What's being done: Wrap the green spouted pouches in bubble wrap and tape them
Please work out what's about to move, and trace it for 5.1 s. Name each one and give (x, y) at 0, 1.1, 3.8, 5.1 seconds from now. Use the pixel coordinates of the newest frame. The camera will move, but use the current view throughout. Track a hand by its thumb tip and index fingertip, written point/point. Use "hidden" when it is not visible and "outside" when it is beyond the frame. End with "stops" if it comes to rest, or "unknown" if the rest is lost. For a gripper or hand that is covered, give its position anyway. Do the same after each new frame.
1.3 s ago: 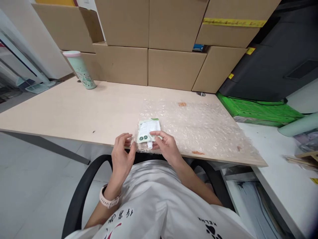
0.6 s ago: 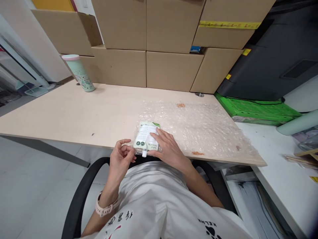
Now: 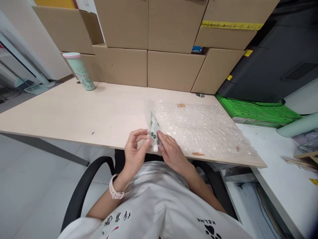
green and white spouted pouch: (154, 131) (172, 137) (171, 131) (181, 130)
clear bubble wrap sheet: (194, 130) (205, 130) (185, 125) (184, 125)
left hand: (151, 141)/(146, 132) (172, 146)/(169, 133) (180, 149)/(178, 141) (181, 144)/(188, 138)
right hand: (159, 146)/(154, 135) (181, 139)/(177, 136) unknown

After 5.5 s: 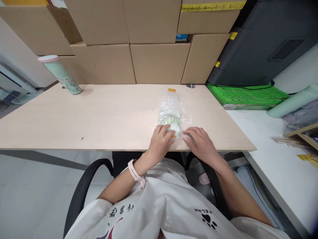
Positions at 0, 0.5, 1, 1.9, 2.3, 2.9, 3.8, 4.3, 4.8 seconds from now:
green and white spouted pouch: (169, 123) (171, 121) (169, 131) (172, 140) (168, 150) (168, 134) (159, 128) (160, 129) (153, 125)
clear bubble wrap sheet: (172, 116) (173, 116) (171, 123) (173, 133) (165, 124) (168, 141) (160, 130) (161, 130) (165, 110)
left hand: (171, 137)/(174, 132) (168, 134)/(168, 130) (164, 149)/(172, 141) (171, 162)/(177, 157) (140, 134)/(160, 118) (163, 145)/(158, 121) (170, 143)/(162, 119) (167, 148)/(158, 120) (130, 128)/(114, 118)
right hand: (186, 138)/(183, 134) (183, 141)/(182, 137) (191, 137)/(186, 135) (177, 141)/(175, 134) (175, 155)/(172, 141) (169, 143)/(174, 132) (163, 127)/(161, 115) (173, 129)/(170, 123) (181, 108)/(168, 108)

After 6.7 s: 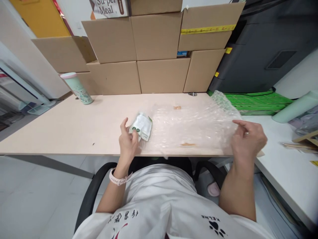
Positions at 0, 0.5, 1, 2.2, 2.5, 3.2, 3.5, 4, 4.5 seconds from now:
green and white spouted pouch: (142, 127) (142, 132) (142, 132) (165, 131) (164, 131) (165, 132) (162, 131) (173, 131) (173, 131)
clear bubble wrap sheet: (191, 126) (191, 131) (187, 130) (198, 129) (199, 129) (199, 128) (193, 129) (188, 127) (187, 123)
left hand: (136, 132)/(129, 120) (129, 137)/(124, 131) (133, 131)/(128, 124) (172, 146)/(182, 147) (173, 144)/(181, 148) (154, 138)/(151, 126) (164, 148)/(155, 129) (179, 145)/(183, 130) (163, 136)/(161, 124)
right hand: (239, 128)/(231, 120) (156, 142)/(149, 135) (146, 147)/(142, 140) (171, 129)/(171, 124) (169, 129)/(168, 121) (174, 130)/(172, 131) (168, 131)/(164, 134) (172, 146)/(168, 133) (182, 142)/(177, 134)

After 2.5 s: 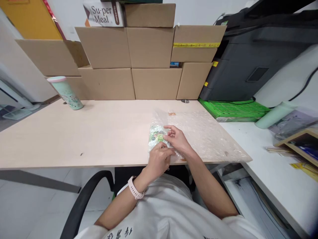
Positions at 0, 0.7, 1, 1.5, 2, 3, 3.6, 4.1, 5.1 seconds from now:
green and white spouted pouch: (158, 138) (160, 140) (157, 139) (168, 138) (168, 138) (173, 135) (175, 137) (162, 144) (172, 161)
clear bubble wrap sheet: (193, 136) (193, 136) (188, 136) (183, 134) (181, 131) (176, 132) (176, 132) (162, 138) (166, 139)
left hand: (168, 152)/(176, 156) (149, 146)/(145, 134) (159, 157)/(150, 138) (175, 153)/(177, 138) (158, 144)/(156, 131) (183, 146)/(188, 137) (193, 155)/(190, 140) (165, 144)/(159, 137) (160, 158)/(164, 138)
right hand: (164, 136)/(163, 128) (168, 137)/(167, 138) (163, 138)/(159, 141) (167, 154)/(163, 141) (178, 150)/(172, 141) (177, 179)/(170, 162) (190, 152)/(181, 147) (170, 161)/(163, 148) (173, 151)/(171, 153)

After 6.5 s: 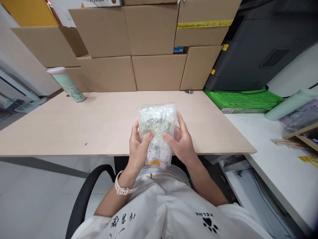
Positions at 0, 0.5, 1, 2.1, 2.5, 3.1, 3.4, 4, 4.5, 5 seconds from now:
green and white spouted pouch: (157, 126) (157, 131) (157, 132) (155, 136) (152, 128) (134, 129) (142, 129) (147, 130) stops
clear bubble wrap sheet: (158, 133) (157, 133) (157, 132) (160, 121) (171, 120) (172, 120) (181, 118) (170, 127) stops
left hand: (153, 131)/(146, 120) (173, 143)/(165, 124) (171, 145)/(163, 124) (153, 140)/(150, 126) (144, 137)/(132, 123) (121, 136)/(99, 131) (140, 138)/(137, 129) (146, 142)/(142, 129) (154, 138)/(153, 126) (151, 140)/(147, 126)
right hand: (165, 133)/(175, 111) (163, 131)/(165, 118) (162, 137)/(161, 122) (169, 130)/(156, 120) (207, 120)/(200, 107) (217, 120)/(210, 107) (232, 120)/(224, 104) (156, 135)/(152, 120) (151, 140)/(146, 126) (148, 142)/(145, 130)

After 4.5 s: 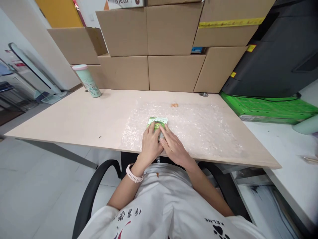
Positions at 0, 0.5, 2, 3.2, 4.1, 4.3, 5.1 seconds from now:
green and white spouted pouch: (157, 127) (158, 129) (144, 117) (141, 131) (143, 134) (144, 134) (144, 131)
left hand: (163, 138)/(164, 126) (161, 140)/(158, 125) (136, 138)/(135, 130) (129, 129)/(122, 122) (136, 134)/(138, 128) (135, 135)/(137, 130) (142, 136)/(132, 127)
right hand: (161, 139)/(158, 125) (158, 141)/(155, 129) (153, 128)/(148, 124) (147, 142)/(139, 138) (145, 128)/(135, 129) (145, 130)/(133, 129) (147, 133)/(139, 124)

